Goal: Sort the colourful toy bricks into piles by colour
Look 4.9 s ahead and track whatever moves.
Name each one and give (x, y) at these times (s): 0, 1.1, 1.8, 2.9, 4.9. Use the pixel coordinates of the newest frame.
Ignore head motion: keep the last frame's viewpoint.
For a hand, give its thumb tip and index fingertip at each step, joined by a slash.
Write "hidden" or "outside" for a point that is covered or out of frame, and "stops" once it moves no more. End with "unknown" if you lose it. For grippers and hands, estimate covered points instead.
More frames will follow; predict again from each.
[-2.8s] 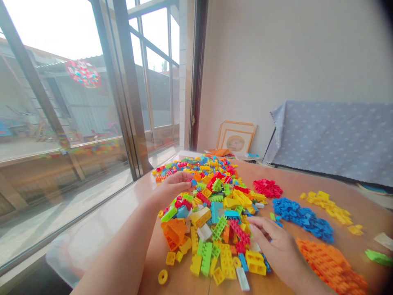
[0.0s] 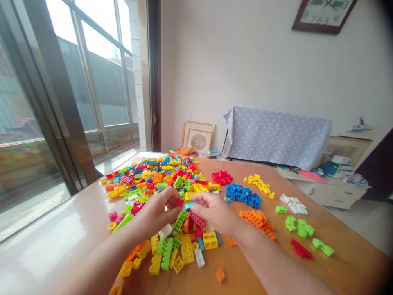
left hand: (183, 208)/(179, 205) (136, 174)/(134, 175) (124, 187)/(128, 183) (152, 193)/(154, 186) (153, 191)/(155, 188)

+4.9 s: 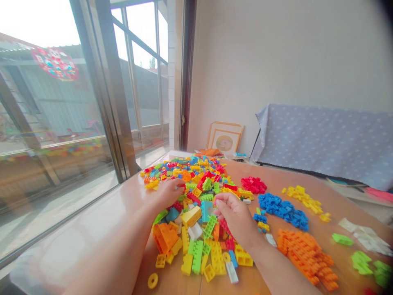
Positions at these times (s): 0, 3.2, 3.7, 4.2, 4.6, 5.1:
left hand: (184, 188)/(186, 186) (175, 173)/(172, 176) (174, 173)/(171, 177) (175, 174)/(172, 176) (175, 174)/(172, 177) (168, 174)/(167, 177)
right hand: (217, 199)/(216, 200) (259, 172)/(262, 172) (249, 184)/(254, 180) (246, 169)/(248, 167) (238, 177)/(240, 180) (227, 174)/(224, 174)

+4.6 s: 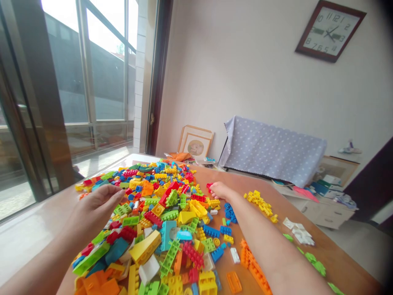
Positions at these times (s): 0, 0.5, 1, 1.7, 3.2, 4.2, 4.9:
left hand: (127, 192)/(123, 195) (117, 191)/(115, 195) (100, 197)/(108, 191) (114, 207)/(123, 195) (113, 204)/(121, 198) (96, 199)/(101, 195) (125, 199)/(124, 195)
right hand: (207, 187)/(208, 190) (195, 186)/(192, 185) (141, 210)/(143, 201) (142, 209)/(145, 214) (139, 206)/(138, 205) (127, 198)/(127, 195) (123, 194)/(127, 191)

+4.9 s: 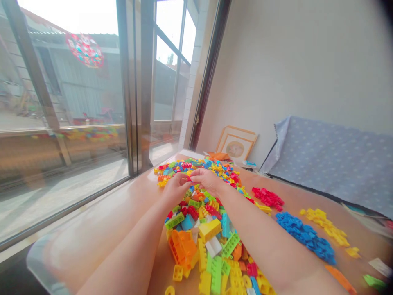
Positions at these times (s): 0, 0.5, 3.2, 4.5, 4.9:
right hand: (190, 179)/(191, 177) (202, 187)/(202, 180) (200, 172)/(198, 172) (177, 180)/(176, 178) (181, 184)/(182, 183)

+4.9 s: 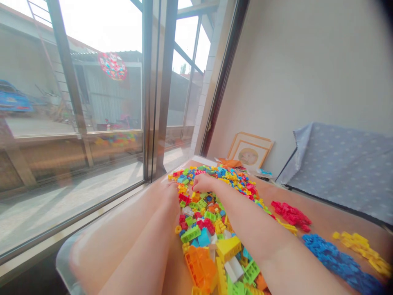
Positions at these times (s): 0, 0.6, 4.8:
small red brick: (196, 181) (209, 188) hidden
left hand: (182, 182)/(180, 182) (215, 195)/(210, 189) (206, 187)/(199, 186)
right hand: (196, 192)/(197, 191) (210, 188)/(212, 187) unknown

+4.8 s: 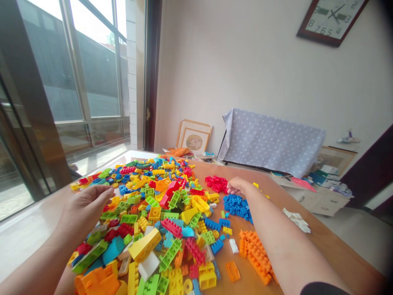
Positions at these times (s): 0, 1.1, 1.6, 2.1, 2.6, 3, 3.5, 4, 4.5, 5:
large red brick: (171, 193) (171, 193) (171, 193) (172, 204) (176, 212) hidden hidden hidden hidden hidden
left hand: (117, 190)/(113, 191) (118, 190)/(115, 192) (119, 191)/(118, 191) (129, 208)/(132, 203) (116, 203)/(125, 195) (135, 216)/(139, 211) (126, 205)/(133, 207) (134, 214)/(145, 214) (137, 214)/(145, 213) (142, 212)/(149, 201)

